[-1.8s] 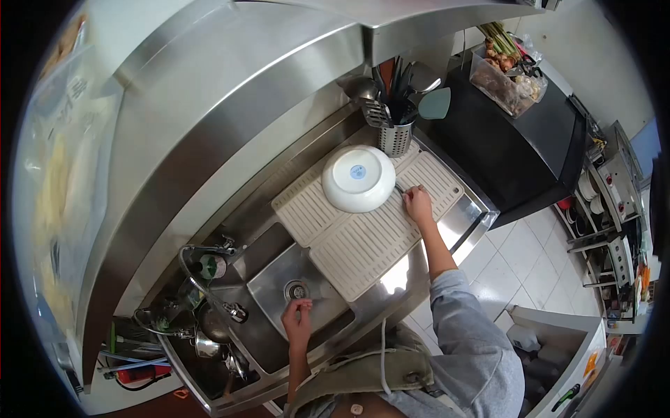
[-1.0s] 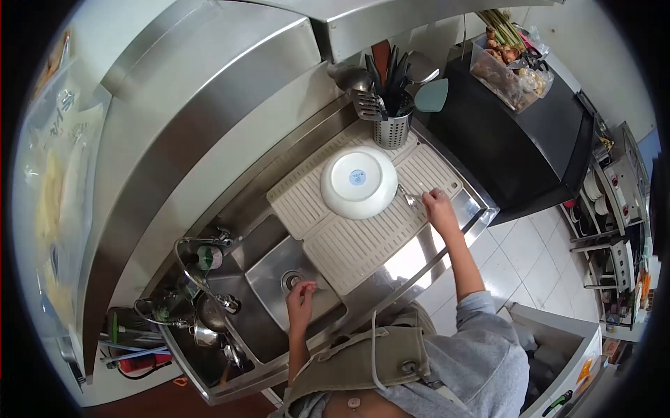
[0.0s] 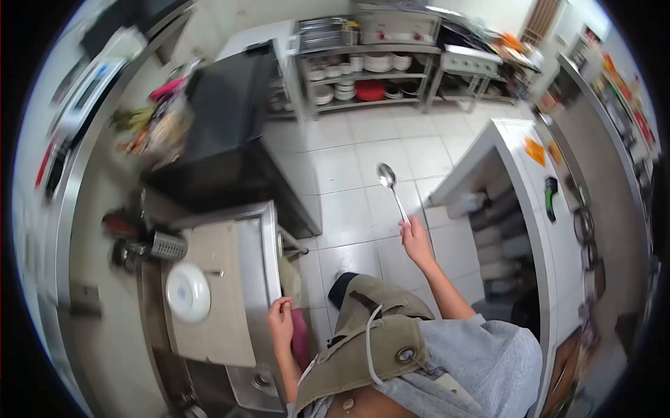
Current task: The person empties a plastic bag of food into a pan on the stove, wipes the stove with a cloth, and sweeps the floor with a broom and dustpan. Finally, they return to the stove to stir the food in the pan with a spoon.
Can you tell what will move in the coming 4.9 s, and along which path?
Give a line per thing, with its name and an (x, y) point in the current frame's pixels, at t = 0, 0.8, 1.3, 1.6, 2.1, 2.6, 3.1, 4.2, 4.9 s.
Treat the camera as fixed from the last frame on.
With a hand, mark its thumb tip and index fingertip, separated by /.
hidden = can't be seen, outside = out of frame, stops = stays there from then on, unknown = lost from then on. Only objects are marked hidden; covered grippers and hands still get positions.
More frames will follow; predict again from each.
long metal spoon: (397, 195) (468, 87) (514, 113) (532, 147) (540, 86) (542, 71) (536, 53) stops
clear plastic bag of orange food: (535, 152) (535, 152) (535, 152) (536, 151) (520, 82) (535, 72) (532, 58) (530, 46) (531, 49)
black frying pan: hidden (458, 25) (458, 25) (458, 25) (462, 26) (485, 31) stops
left hand: (287, 303)/(289, 300) (404, 115)/(402, 115) (419, 73)/(419, 74) (455, 58)/(454, 61) (474, 36)/(473, 39) (494, 42)/(493, 44) (498, 44)/(497, 45) (528, 42)/(528, 43) (531, 47)/(531, 48)
right hand: (405, 223)/(403, 223) (474, 101)/(474, 106) (511, 120)/(514, 120) (528, 147)/(530, 152) (535, 84)/(535, 86) (539, 71)/(539, 72) (535, 56)/(535, 57) (545, 56)/(544, 56) (541, 55)/(542, 56)

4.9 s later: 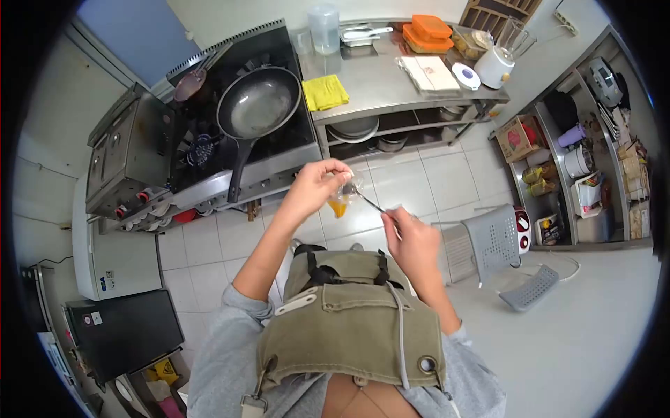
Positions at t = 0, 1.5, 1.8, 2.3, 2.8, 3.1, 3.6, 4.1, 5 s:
long metal spoon: (372, 203) (314, 138) (337, 124) (320, 136) (292, 135) (298, 132) (301, 139) (309, 132) (309, 149)
clear plastic bag of orange food: (339, 196) (265, 139) (281, 133) (263, 138) (229, 137) (236, 134) (255, 136) (246, 119) (272, 125)
left hand: (349, 176)/(350, 179) (222, 119)/(232, 100) (229, 120)/(252, 111) (231, 125)/(239, 118) (223, 130)/(221, 120) (229, 126)/(230, 122) (249, 128)/(248, 122) (228, 114)/(226, 111) (251, 100)/(257, 98)
right hand: (388, 217)/(393, 220) (340, 157)/(349, 154) (363, 129)/(370, 137) (334, 129)/(340, 140) (317, 131)/(322, 142) (326, 134)/(331, 144) (324, 143)/(328, 153) (331, 147)/(324, 136) (320, 159)/(310, 152)

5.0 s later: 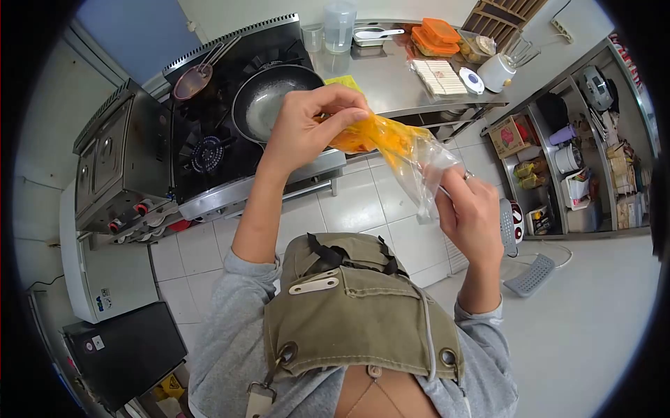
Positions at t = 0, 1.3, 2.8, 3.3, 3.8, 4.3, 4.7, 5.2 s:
long metal spoon: (427, 176) (384, 165) (298, 78) (293, 57) (300, 62) (293, 86) (307, 86) (319, 101)
clear plastic bag of orange food: (398, 149) (348, 152) (279, 82) (274, 61) (272, 65) (255, 77) (264, 71) (256, 70)
left hand: (360, 113)/(363, 111) (305, 103)/(332, 111) (258, 53)/(264, 69) (239, 56)/(250, 60) (232, 58)/(244, 61) (248, 46)/(259, 52) (250, 50)/(259, 54) (233, 55)/(244, 56)
right hand: (436, 186)/(433, 180) (402, 175)/(395, 168) (304, 86)/(299, 82) (300, 58)/(299, 58) (313, 65)/(310, 62) (316, 83)/(317, 80) (339, 90)/(336, 86) (342, 109)/(345, 111)

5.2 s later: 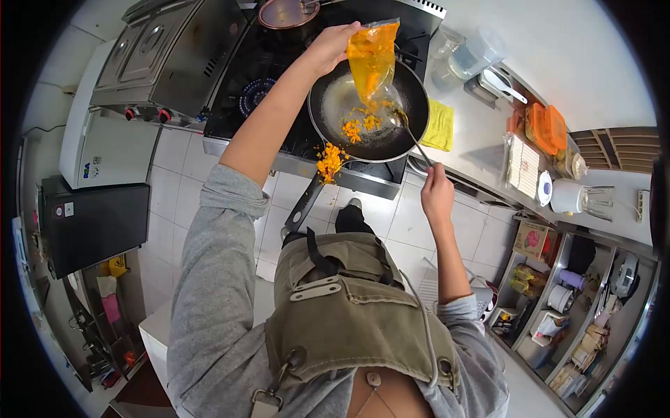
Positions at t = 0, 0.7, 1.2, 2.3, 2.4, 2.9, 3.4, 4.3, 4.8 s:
long metal spoon: (415, 141) (340, 211) (385, 150) (422, 145) (423, 146) (414, 152) (424, 126) (422, 138) (421, 131)
clear plastic bag of orange food: (373, 61) (375, 53) (375, 50) (385, 71) (380, 81) (396, 71) (394, 57) (381, 47) (392, 43)
left hand: (358, 24)/(369, 32) (355, 17)/(366, 25) (355, 14)/(365, 21) (385, 60)/(390, 49) (384, 53)/(389, 40) (388, 34)/(399, 31) (358, 6)/(382, 9) outside outside
right hand: (430, 169)/(432, 171) (382, 217)/(388, 227) (415, 167)/(419, 171) (438, 178)/(435, 183) (441, 177)/(436, 181) (434, 177)/(429, 180) (436, 148)/(424, 150) (453, 165)/(453, 163) (446, 158)/(439, 158)

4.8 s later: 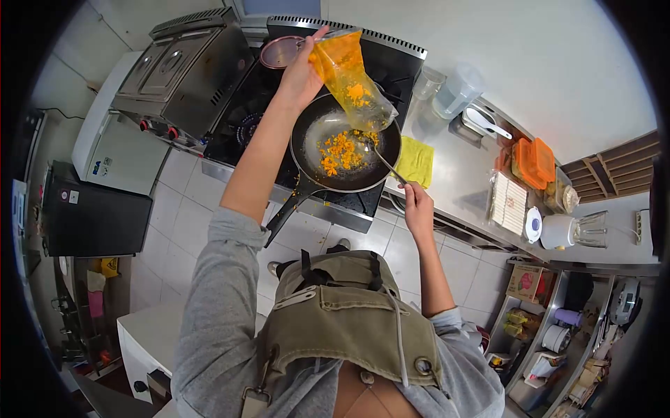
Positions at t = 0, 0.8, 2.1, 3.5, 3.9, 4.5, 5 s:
long metal spoon: (384, 161) (382, 138) (391, 132) (400, 136) (401, 138) (395, 142) (388, 133)
clear plastic bag of orange food: (350, 79) (351, 100) (358, 103) (367, 115) (369, 120) (367, 113) (360, 117)
left hand: (308, 37)/(328, 30) (312, 62)/(332, 61) (316, 65)/(333, 62) (332, 77)/(336, 77) (341, 86)/(343, 87) (334, 77)/(339, 87) (331, 72)/(333, 80)
right hand: (407, 186)/(403, 187) (400, 154)/(387, 158) (414, 141)/(405, 150) (423, 154)/(411, 160) (421, 155)/(412, 161) (411, 158)/(413, 161) (411, 157)/(413, 155)

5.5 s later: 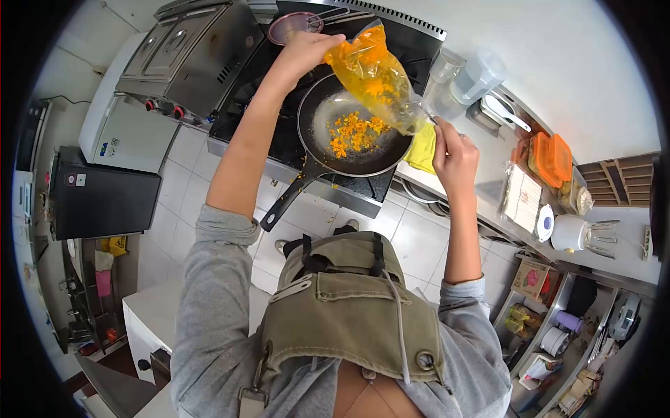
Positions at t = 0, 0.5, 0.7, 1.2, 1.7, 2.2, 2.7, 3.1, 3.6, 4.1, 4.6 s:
long metal spoon: (423, 110) (396, 135) (405, 131) (411, 142) (405, 150) (401, 151) (405, 146) (407, 147) (412, 150) (421, 141) (418, 130)
clear plastic bag of orange food: (374, 79) (358, 82) (369, 86) (363, 73) (340, 116) (357, 93) (355, 93) (339, 86) (345, 80) (336, 77) (327, 64)
left hand: (342, 37)/(343, 47) (349, 40)/(348, 45) (354, 49)/(354, 53) (357, 61)/(353, 55) (344, 90)/(341, 81) (352, 80)/(346, 72) (349, 73)/(347, 69) (326, 76)/(320, 71) (318, 73)/(322, 55) (300, 68)/(307, 45) (290, 53)/(298, 25)
right hand: (432, 134)/(431, 124) (423, 157)/(418, 146) (426, 154)/(422, 142) (435, 167)/(434, 162) (428, 178)/(427, 174) (426, 180)/(425, 177) (427, 180)/(426, 179) (426, 173)/(425, 173) (432, 178)/(422, 175) (442, 165)/(433, 162) (442, 155)/(438, 152)

